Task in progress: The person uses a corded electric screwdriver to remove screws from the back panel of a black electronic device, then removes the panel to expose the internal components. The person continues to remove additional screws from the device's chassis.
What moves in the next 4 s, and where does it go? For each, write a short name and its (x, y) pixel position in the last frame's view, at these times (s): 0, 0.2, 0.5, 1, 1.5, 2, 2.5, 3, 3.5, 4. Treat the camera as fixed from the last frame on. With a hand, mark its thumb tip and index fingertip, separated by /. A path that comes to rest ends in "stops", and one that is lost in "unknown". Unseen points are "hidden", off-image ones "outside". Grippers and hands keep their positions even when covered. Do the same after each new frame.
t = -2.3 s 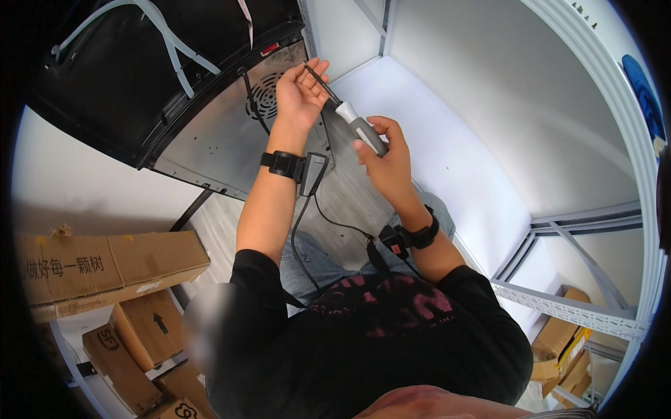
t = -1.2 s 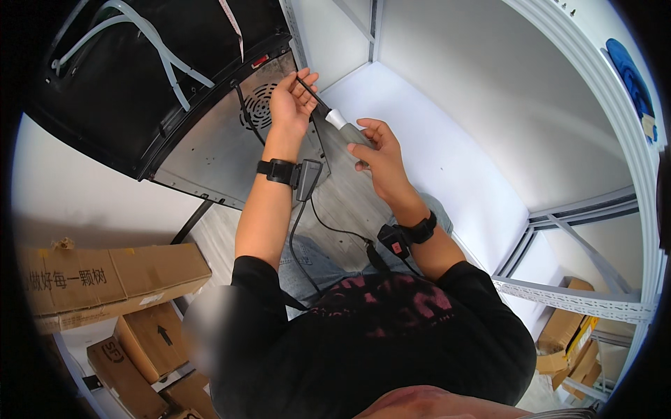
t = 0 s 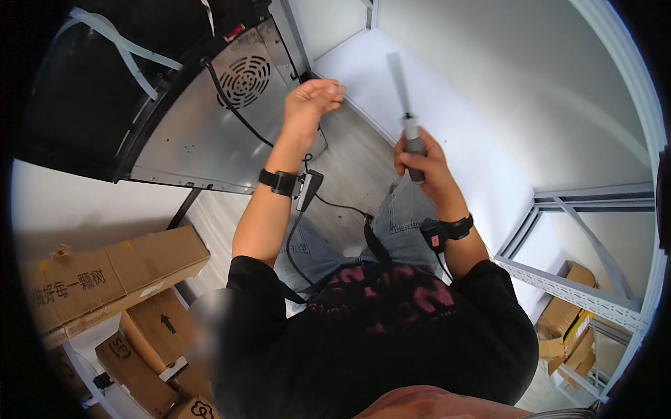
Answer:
gray-handled screwdriver: (411, 128) (413, 113) (401, 118) (414, 136) (434, 146) (434, 143) (403, 129) (360, 135) (256, 173) (216, 206)
left hand: (331, 86)/(335, 83) (370, 119)/(368, 111) (390, 132)/(388, 116) (405, 154)/(405, 139) (379, 172)/(379, 166) (337, 185)/(336, 179) (281, 196)/(284, 195) (289, 156)/(297, 157) (203, 152)/(216, 133) (177, 189)/(174, 167)
right hand: (400, 155)/(396, 136) (400, 136)/(404, 123) (393, 135)/(401, 128) (407, 148)/(412, 143) (436, 156)/(438, 149) (436, 151)/(439, 145) (398, 141)/(398, 136) (371, 158)/(360, 134) (284, 200)/(276, 169) (243, 232)/(239, 207)

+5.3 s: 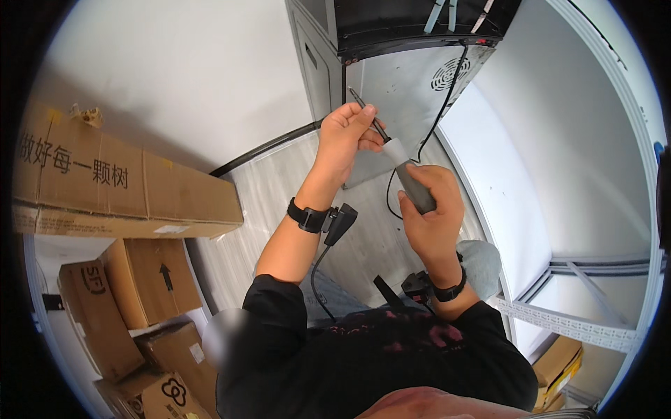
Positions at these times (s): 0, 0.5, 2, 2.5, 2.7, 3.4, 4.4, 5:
gray-handled screwdriver: (396, 152) (395, 154) (393, 158) (393, 159) (389, 162) (390, 163) (432, 177) (515, 199)
small metal screw: (350, 89) (352, 89) (353, 90) (351, 90) (350, 91) (352, 89) (382, 110) (492, 170)
left hand: (368, 106)/(376, 113) (367, 102)/(377, 111) (370, 108)/(376, 124) (369, 106)/(376, 120) (368, 106)/(376, 118) (345, 95)/(368, 92) (376, 109)/(387, 108) (490, 168)/(491, 171)
right hand: (407, 193)/(417, 168) (414, 194)/(427, 177) (406, 197)/(429, 173) (398, 198)/(421, 168) (401, 197)/(409, 168) (401, 197)/(402, 176) (444, 214)/(448, 185) (528, 210)/(520, 203)

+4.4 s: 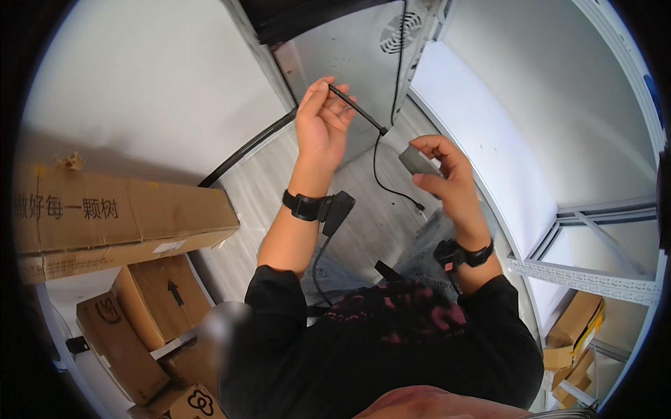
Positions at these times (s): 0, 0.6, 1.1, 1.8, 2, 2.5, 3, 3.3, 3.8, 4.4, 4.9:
gray-handled screwdriver: (394, 141) (505, 151) (496, 181) (498, 179) (498, 181) (496, 168) (461, 114) (464, 99) (464, 82) stops
small metal screw: (328, 85) (468, 126) (475, 155) hidden hidden hidden hidden hidden hidden hidden hidden
left hand: (321, 84)/(333, 81) (472, 123)/(473, 126) (480, 150)/(479, 152) (478, 151)/(477, 150) (478, 152)/(477, 150) (467, 150)/(467, 148) (421, 92)/(424, 95) (425, 70)/(434, 74) (442, 56)/(443, 52) stops
right hand: (417, 179)/(415, 146) (521, 160)/(512, 155) (505, 191)/(500, 187) (505, 190)/(501, 185) (505, 192)/(501, 187) (504, 179)/(500, 174) (477, 125)/(471, 117) (484, 113)/(477, 104) (478, 104)/(479, 92) (479, 101)/(476, 94) (485, 98)/(483, 92)

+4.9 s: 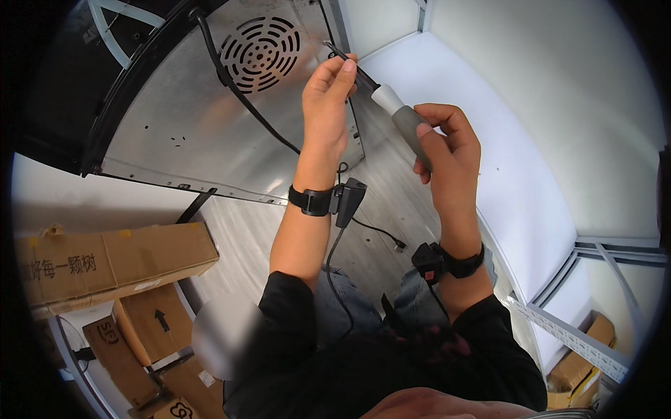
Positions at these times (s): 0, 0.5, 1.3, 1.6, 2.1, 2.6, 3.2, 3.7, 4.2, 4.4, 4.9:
left hand: (346, 62)/(355, 60) (348, 48)/(357, 55) (339, 48)/(353, 52) (341, 50)/(353, 56) (344, 52)/(354, 48) (351, 51)/(356, 54) (345, 51)/(353, 52) stops
right hand: (420, 129)/(420, 116) (417, 136)/(441, 108) (413, 143)/(435, 112) (414, 140)/(440, 108) (417, 143)/(439, 111) (409, 138)/(423, 118) (406, 148)/(421, 116) (408, 148)/(420, 119) (424, 135)/(416, 119) (416, 139)/(416, 119) (408, 144)/(416, 115)

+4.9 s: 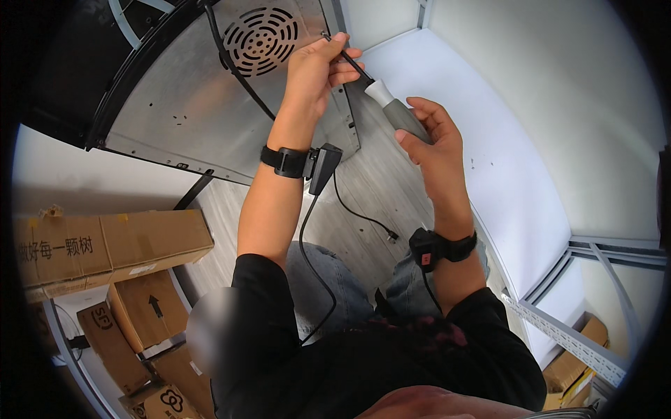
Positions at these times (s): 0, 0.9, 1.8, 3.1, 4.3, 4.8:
gray-handled screwdriver: (380, 93) (377, 98) (387, 98) (387, 99) (489, 172) (485, 169)
left hand: (340, 38)/(349, 39) (337, 36)/(347, 38) (317, 37)/(345, 33) (317, 38)/(338, 34) (471, 180)/(471, 184) (461, 193)/(463, 188)
right hand: (401, 129)/(409, 101) (386, 140)/(393, 112) (398, 136)/(403, 109) (400, 138)/(404, 111) (475, 182)/(486, 176) (479, 177)/(489, 173)

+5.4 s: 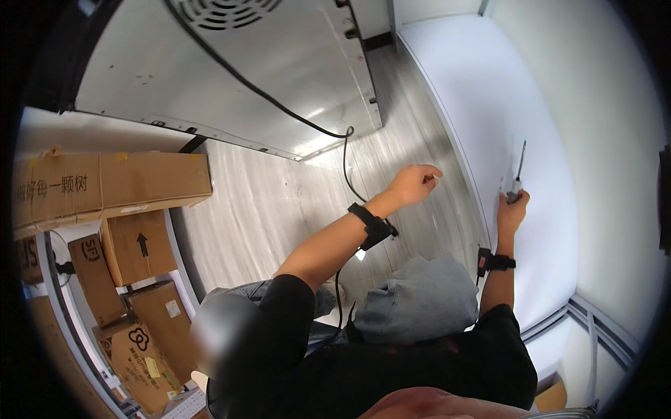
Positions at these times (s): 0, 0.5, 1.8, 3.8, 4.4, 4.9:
gray-handled screwdriver: (516, 185) (529, 88) (194, 169) (176, 175) (178, 172) (182, 172)
small metal screw: hidden hidden (146, 120) (130, 134) (133, 131) (133, 130)
left hand: (436, 181)/(438, 176) (342, 141)/(355, 135) (164, 112)/(183, 98) (161, 115)/(177, 115) (161, 114)/(175, 116) (163, 115)/(181, 102)
right hand: (504, 193)/(519, 191) (512, 117)/(519, 86) (200, 204)/(201, 183) (192, 227)/(172, 224) (197, 222)/(179, 220) (194, 225)/(183, 212)

